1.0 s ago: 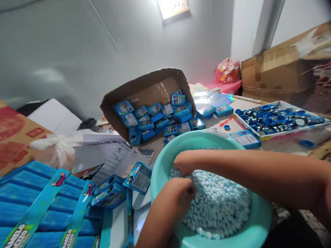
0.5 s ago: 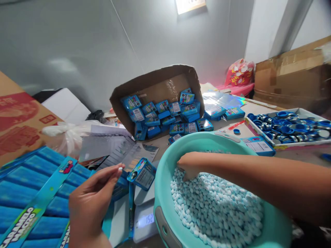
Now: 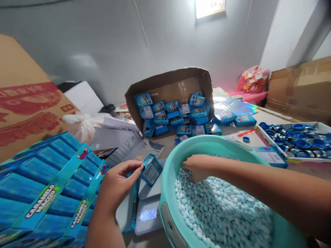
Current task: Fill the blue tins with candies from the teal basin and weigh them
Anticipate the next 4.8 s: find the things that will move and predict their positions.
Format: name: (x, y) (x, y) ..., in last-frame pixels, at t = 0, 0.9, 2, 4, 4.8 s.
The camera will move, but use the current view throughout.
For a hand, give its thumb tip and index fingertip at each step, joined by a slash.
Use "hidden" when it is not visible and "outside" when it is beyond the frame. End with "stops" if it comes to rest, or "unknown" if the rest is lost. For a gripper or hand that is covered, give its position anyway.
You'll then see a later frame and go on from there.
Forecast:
left hand: (144, 167)/(143, 165) (140, 164)/(141, 164) (148, 169)/(143, 158) unknown
right hand: (191, 182)/(188, 172) (190, 181)/(187, 176) (190, 180)/(189, 173) (189, 180)/(191, 177) (175, 153)/(174, 156)

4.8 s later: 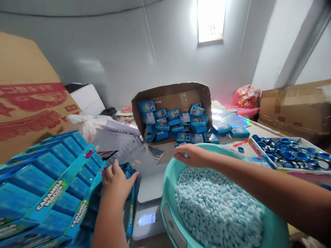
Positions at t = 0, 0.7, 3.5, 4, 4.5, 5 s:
blue candy tin: (180, 145) (170, 143) (179, 155) (180, 158) (191, 172) (191, 172)
handful of blue and white candies: hidden hidden hidden (204, 169) (200, 143) (197, 151)
left hand: (134, 169)/(114, 160) (142, 164)/(133, 151) (184, 160)/(172, 146) (184, 162)/(178, 152) (194, 179)/(195, 171) (195, 179)/(198, 161)
right hand: (177, 157)/(175, 160) (164, 145)/(159, 134) unknown

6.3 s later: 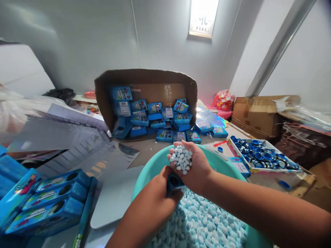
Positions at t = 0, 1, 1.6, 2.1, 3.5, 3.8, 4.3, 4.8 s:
handful of blue and white candies: (181, 158) (181, 158) (180, 157) (180, 158) (181, 159) (180, 162) (179, 162) (181, 167)
left hand: (181, 192)/(182, 170) (180, 193)/(182, 175) (181, 193)/(183, 171) (180, 193)/(182, 173) (180, 192)/(182, 170) (179, 193)/(182, 170) (179, 192)/(182, 164) (179, 191)/(176, 158)
right hand: (181, 142)/(176, 143) (181, 143)/(176, 143) (180, 142)/(176, 142) (180, 142)/(175, 143) (180, 141)/(177, 146) (179, 143)/(175, 149) (177, 144)/(175, 151) (177, 145)/(174, 154)

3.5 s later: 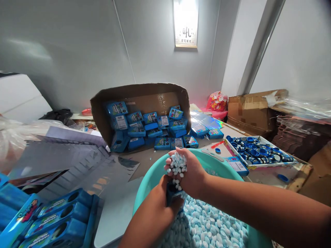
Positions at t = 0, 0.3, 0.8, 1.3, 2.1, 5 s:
handful of blue and white candies: (177, 166) (177, 168) (175, 168) (177, 174) (176, 182) hidden
left hand: (180, 198)/(180, 176) (179, 199)/(181, 176) (179, 198)/(180, 170) (179, 198)/(174, 165) (179, 197)/(178, 169) unknown
right hand: (175, 148)/(172, 154) (174, 150)/(170, 156) (172, 152)/(170, 159) (171, 152)/(170, 162) (169, 150)/(164, 171) (162, 164)/(158, 155)

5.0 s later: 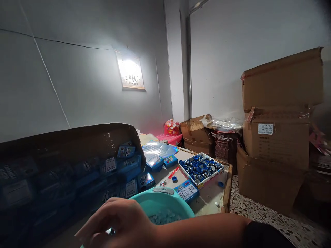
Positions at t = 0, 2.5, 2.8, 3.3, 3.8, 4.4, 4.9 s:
right hand: outside/(72, 242) (84, 232)/(91, 232) outside outside outside outside outside

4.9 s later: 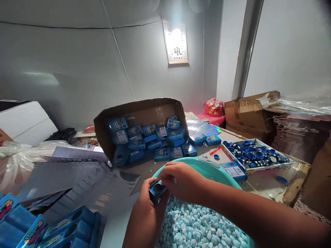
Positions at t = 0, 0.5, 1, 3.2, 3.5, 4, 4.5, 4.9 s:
blue candy tin: (158, 192) (158, 185) (160, 184) (155, 182) (151, 182) (157, 184) (182, 206) (180, 205)
handful of blue and white candies: hidden hidden hidden hidden (167, 219) (177, 184) (180, 175) (178, 174)
left hand: (169, 184)/(160, 181) (165, 184)/(154, 177) (163, 185)/(154, 176) (162, 182)/(150, 176) (158, 180)/(145, 175) (163, 185)/(154, 177) (186, 219)/(186, 190) (185, 215)/(184, 188)
right hand: (165, 182)/(160, 185) (171, 171)/(166, 174) outside unknown

